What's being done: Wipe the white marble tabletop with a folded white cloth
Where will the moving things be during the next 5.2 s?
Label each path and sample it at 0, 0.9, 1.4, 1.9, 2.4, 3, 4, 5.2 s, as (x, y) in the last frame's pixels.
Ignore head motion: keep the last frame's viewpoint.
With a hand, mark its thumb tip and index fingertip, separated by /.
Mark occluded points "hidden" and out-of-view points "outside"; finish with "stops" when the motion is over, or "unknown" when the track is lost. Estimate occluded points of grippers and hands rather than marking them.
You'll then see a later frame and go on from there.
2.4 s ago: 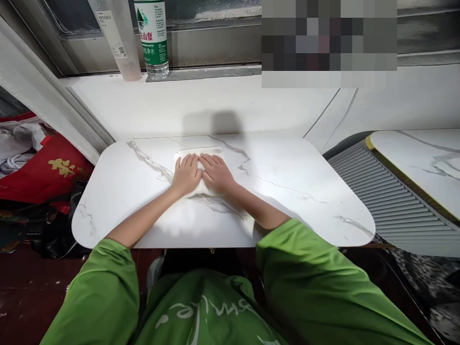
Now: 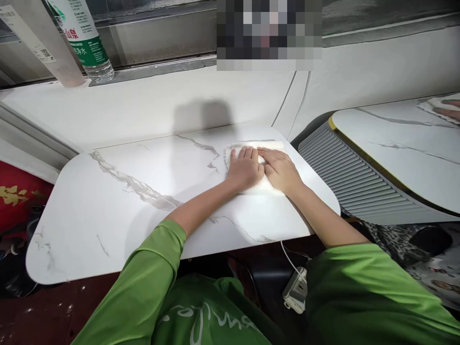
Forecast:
folded white cloth: (257, 168) (245, 157) (228, 209) (211, 163) (205, 158) (177, 227) (154, 179) (102, 178)
left hand: (257, 163)/(256, 150) (242, 152)/(243, 142) (228, 205)/(227, 186) (207, 159)/(209, 148) (201, 156)/(203, 145) (177, 225)/(177, 204) (148, 177)/(152, 164) (98, 178)/(103, 163)
right hand: (265, 166)/(252, 153) (250, 154)/(241, 144) (234, 208)/(225, 188) (215, 159)/(207, 149) (208, 156)/(203, 145) (180, 226)/(175, 205) (155, 177)/(151, 165) (100, 177)/(100, 167)

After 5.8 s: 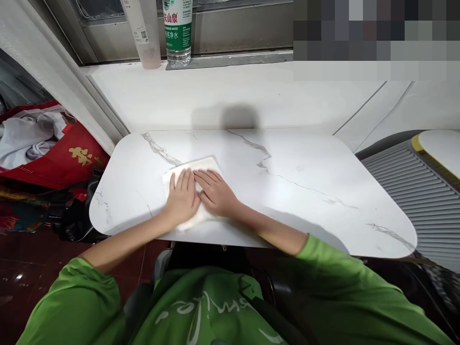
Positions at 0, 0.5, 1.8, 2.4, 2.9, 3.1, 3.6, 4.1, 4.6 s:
folded white cloth: (195, 193) (214, 179) (333, 200) (312, 149) (302, 168) (289, 193) (274, 188) (266, 147) (255, 172)
left hand: (195, 191)/(192, 173) (213, 177)/(214, 161) (342, 198)/(340, 180) (315, 144)/(315, 131) (306, 166)/(305, 150) (294, 193)/(295, 174) (276, 187)/(280, 170) (268, 141)/(269, 131) (255, 169)/(258, 155)
right hand: (199, 192)/(190, 178) (218, 177)/(211, 165) (347, 201)/(329, 183) (321, 144)/(311, 135) (309, 167)/(303, 151) (297, 194)/(293, 173) (281, 186)/(275, 169) (273, 141)/(268, 131) (261, 169)/(258, 154)

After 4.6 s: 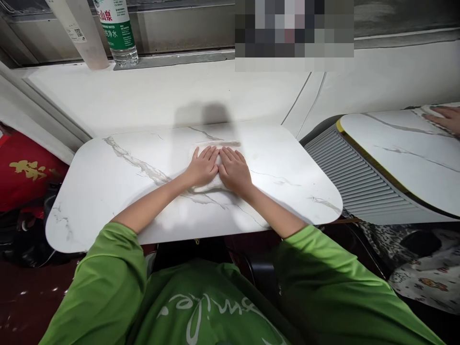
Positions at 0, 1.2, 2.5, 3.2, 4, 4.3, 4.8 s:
folded white cloth: (218, 167) (190, 147) (113, 182) (135, 165) (183, 179) (185, 147) (200, 172)
left hand: (216, 164)/(218, 151) (186, 145)/(189, 134) (108, 183)/(113, 166) (131, 165)/(132, 152) (183, 177)/(182, 160) (182, 145)/(182, 133) (201, 168)/(199, 154)
right hand: (221, 164)/(219, 150) (192, 144)/(189, 134) (109, 182)/(111, 167) (135, 164)/(133, 152) (188, 174)/(181, 161) (188, 143)/(182, 134) (205, 168)/(198, 155)

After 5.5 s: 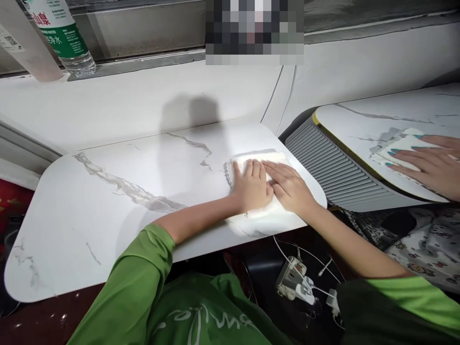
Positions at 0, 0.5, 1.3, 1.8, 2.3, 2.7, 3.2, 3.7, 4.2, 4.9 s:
folded white cloth: (262, 184) (239, 140) (219, 205) (205, 173) (198, 152) (191, 192) (173, 213) (162, 158) (147, 195) (79, 232)
left hand: (268, 183)/(263, 164) (239, 136)/(238, 124) (219, 202)/(218, 182) (204, 172)/(207, 157) (196, 147)/(196, 135) (190, 191)/(192, 173) (172, 210)/(173, 189) (157, 156)/(161, 143) (144, 195)/(147, 176) (75, 234)/(80, 208)
right hand: (272, 182)/(256, 166) (244, 135)/(237, 127) (222, 203)/(215, 182) (208, 172)/(207, 157) (201, 147)/(197, 136) (195, 190)/(191, 172) (175, 210)/(172, 189) (162, 155)/(161, 144) (147, 194)/(146, 177) (74, 234)/(78, 211)

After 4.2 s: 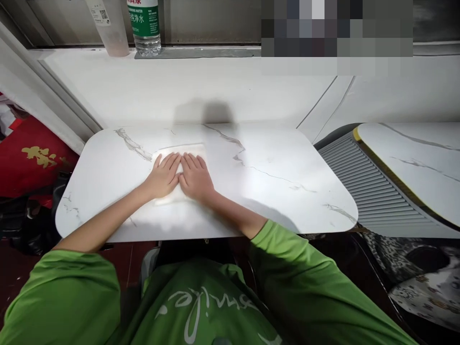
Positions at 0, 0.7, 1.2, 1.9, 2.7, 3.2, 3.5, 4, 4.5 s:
folded white cloth: (179, 174) (116, 194) (143, 147) (183, 205) (189, 143) (204, 183) (226, 207) (223, 154) (239, 185)
left hand: (178, 173)/(182, 157) (113, 195)/(119, 174) (140, 146)/(142, 134) (186, 202)/(182, 182) (188, 142)/(190, 130) (208, 181)/(207, 165) (231, 206)/(228, 185) (224, 151)/(224, 138) (243, 185)/(241, 167)
right hand: (180, 173)/(180, 158) (114, 195)/(116, 176) (143, 145)/(142, 135) (188, 202)/(180, 184) (193, 141)/(188, 132) (210, 180)/(203, 164) (233, 206)/(224, 185) (228, 151)/(222, 140) (247, 186)/(238, 169)

